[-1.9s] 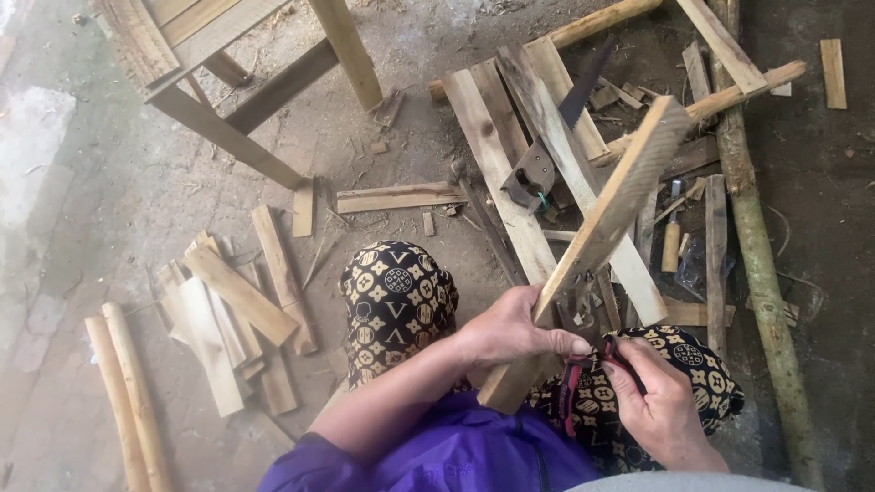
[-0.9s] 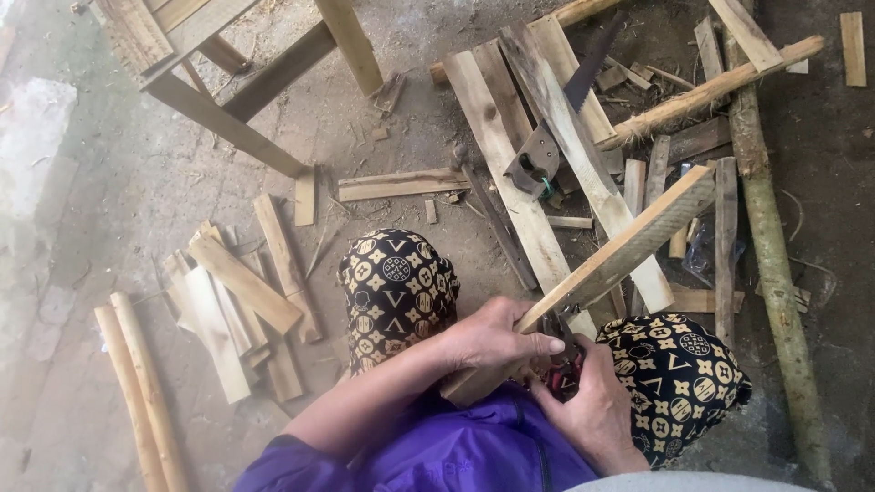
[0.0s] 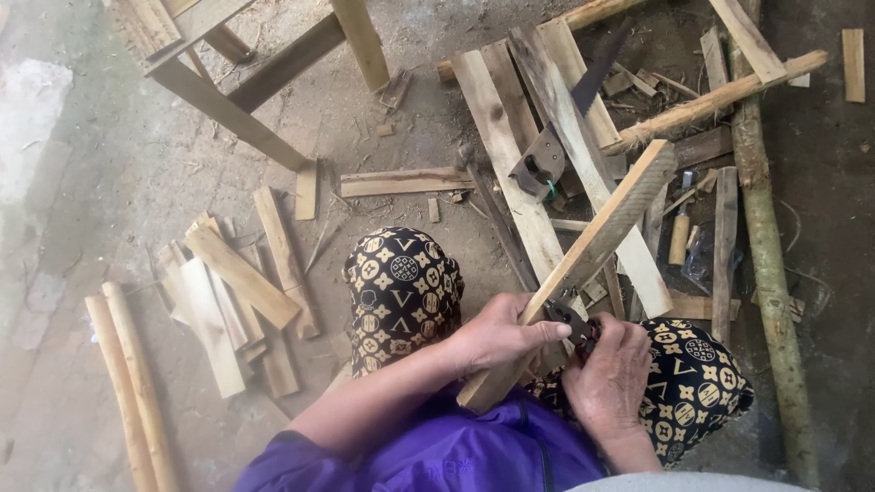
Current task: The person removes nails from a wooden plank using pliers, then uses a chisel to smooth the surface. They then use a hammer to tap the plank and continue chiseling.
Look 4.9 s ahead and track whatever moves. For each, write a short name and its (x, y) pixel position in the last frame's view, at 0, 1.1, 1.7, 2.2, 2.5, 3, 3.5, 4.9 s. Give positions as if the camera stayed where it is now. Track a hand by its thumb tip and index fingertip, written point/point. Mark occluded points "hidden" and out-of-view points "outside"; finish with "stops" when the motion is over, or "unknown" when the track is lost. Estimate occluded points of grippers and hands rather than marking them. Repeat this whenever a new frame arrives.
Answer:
red and black pliers: (580, 335) (577, 341) (572, 356) (590, 366) (580, 349) (569, 344) (575, 343) (575, 327)
left hand: (561, 333)/(558, 327) (553, 362)/(556, 343) (530, 364)/(548, 337) (531, 368)/(554, 355) (538, 356)/(542, 342) (560, 359)/(556, 332) (559, 355)/(554, 331) (545, 337)/(555, 317)
right hand: (578, 354)/(600, 319) (569, 353)/(577, 345) (562, 380)/(563, 369) (556, 382)/(550, 382) (587, 369)/(571, 346) (571, 369)/(575, 348) (587, 370)/(588, 342) (571, 341)/(582, 334)

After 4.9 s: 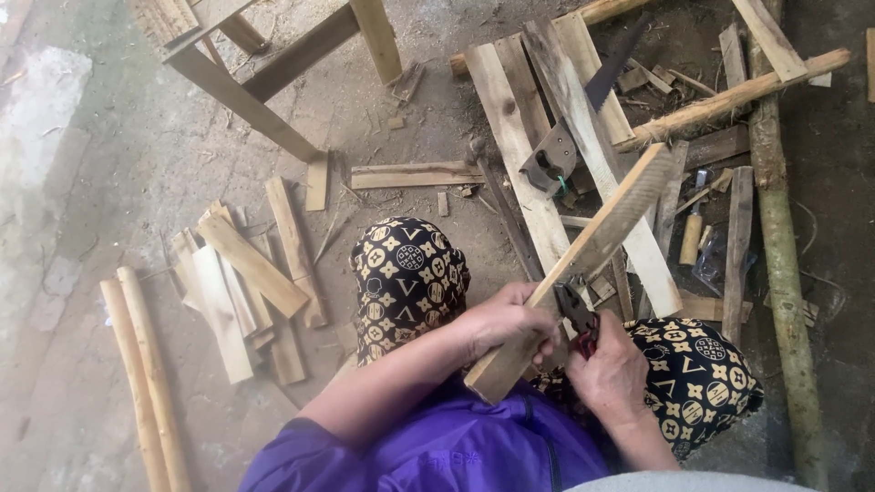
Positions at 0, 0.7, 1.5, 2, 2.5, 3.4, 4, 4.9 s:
red and black pliers: (582, 323) (584, 270) (557, 275) (580, 299) (558, 345) (530, 351) (545, 352) (528, 363)
left hand: (553, 330)/(563, 311) (556, 288)/(561, 268) (545, 283)/(543, 252) (590, 173)/(563, 170) (581, 199)/(604, 154) (549, 197)/(557, 156) (637, 116)/(639, 85) (533, 135)/(538, 103)
right hand: (577, 336)/(589, 330) (583, 276)/(598, 277) (539, 286)/(559, 290) (581, 284)/(595, 299) (539, 336)/(562, 340) (505, 355)/(512, 350) (515, 355)/(529, 343) (507, 375)/(506, 364)

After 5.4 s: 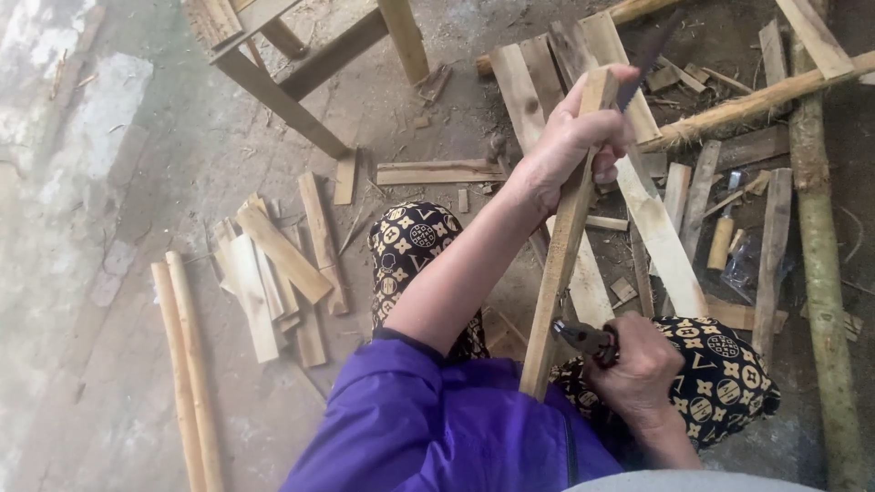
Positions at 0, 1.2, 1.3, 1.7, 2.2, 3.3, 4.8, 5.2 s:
red and black pliers: (595, 342) (613, 344) (610, 344) (599, 351) (611, 357) (603, 264) (620, 278) (620, 278)
wooden-handled chisel: (726, 223) (726, 223) (726, 223) (726, 223) (726, 223) (726, 223) (733, 200) (602, 145)
left hand: (618, 137)/(635, 72) (568, 126)/(590, 37) (568, 128)/(591, 45) (589, 136)/(605, 50) (609, 125)/(643, 44) (384, 209)/(368, 209) (404, 224)/(399, 218) (432, 244)/(422, 253)
right hand: (575, 327)/(605, 339) (590, 367)/(587, 353) (584, 375)/(582, 354) (601, 369)/(595, 360) (598, 373)/(616, 355) (611, 273)/(612, 274) (724, 229)/(717, 230) (587, 178)/(585, 189)

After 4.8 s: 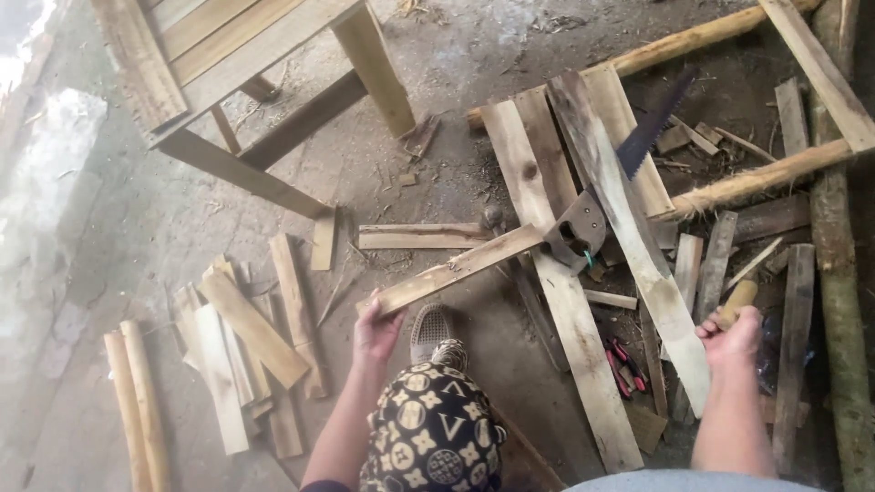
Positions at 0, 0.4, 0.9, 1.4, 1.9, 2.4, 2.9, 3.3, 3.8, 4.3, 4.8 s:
wooden-handled chisel: (745, 287) (611, 258) (526, 302) (531, 297) (522, 309) (528, 305) (533, 299) (531, 310) (538, 329) (541, 322) (540, 313)
left hand: (381, 304)/(377, 289) (414, 307)/(404, 312) (463, 297)/(452, 260) (460, 286)/(459, 268) (461, 294)/(457, 278) (463, 296)/(450, 261) (459, 299)/(455, 279) (457, 310)/(462, 280) (456, 318)/(466, 294) (448, 334)/(446, 306) (449, 336)/(449, 309)
right hand: (732, 310)/(724, 310) (586, 282)/(584, 288) (535, 329)/(548, 316) (543, 321)/(553, 311) (523, 336)/(535, 321) (536, 320)/(533, 318) (543, 313)/(544, 298) (539, 327)/(544, 311) (545, 345)/(551, 330) (547, 341)/(551, 331) (551, 325)/(558, 326)

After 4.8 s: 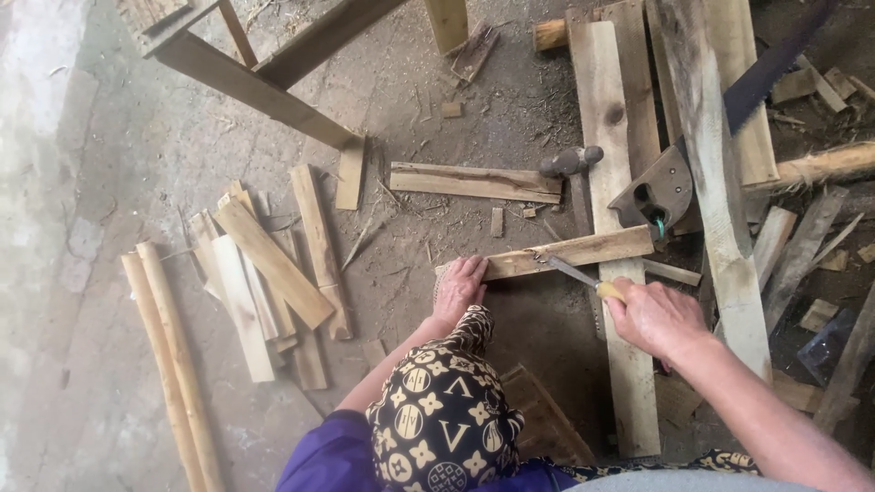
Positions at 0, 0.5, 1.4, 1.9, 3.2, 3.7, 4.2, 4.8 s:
wooden-handled chisel: (599, 286) (603, 270) (610, 289) (615, 286) (614, 276) (614, 280) (595, 298) (610, 281)
left hand: (483, 289)/(486, 261) (480, 286)/(483, 261) (479, 292)/(481, 265) (481, 288)/(485, 264) (484, 292)/(488, 266) (484, 291)/(489, 266) (484, 291)/(489, 265) (495, 274)/(488, 271)
right hand: (611, 302)/(616, 301) (615, 268)/(612, 260) (638, 309)/(630, 290) (653, 314)/(649, 310) (671, 279)/(641, 279) (668, 294)/(645, 295) (636, 326)/(635, 324) (657, 286)/(658, 285)

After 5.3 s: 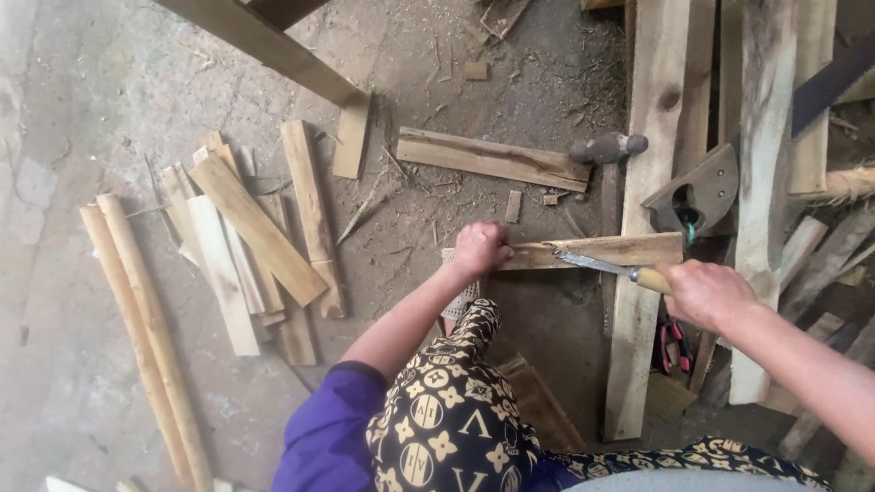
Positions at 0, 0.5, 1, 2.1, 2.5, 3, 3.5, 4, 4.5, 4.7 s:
wooden-handled chisel: (634, 273) (632, 274) (624, 295) (643, 272) (637, 253) (636, 259) (564, 319) (644, 294) (635, 290) (639, 277)
left hand: (507, 247)/(503, 245) (507, 249)/(500, 243) (510, 247)/(502, 243) (506, 265)/(501, 242) stops
right hand: (684, 292)/(672, 290) (683, 305)/(668, 308) (636, 338)/(629, 323) (700, 291)/(683, 277) (693, 258)/(669, 247) (689, 280)/(658, 269) (593, 332)/(579, 326) (662, 323)/(683, 320) (656, 314)/(674, 305) (676, 301)/(675, 291)

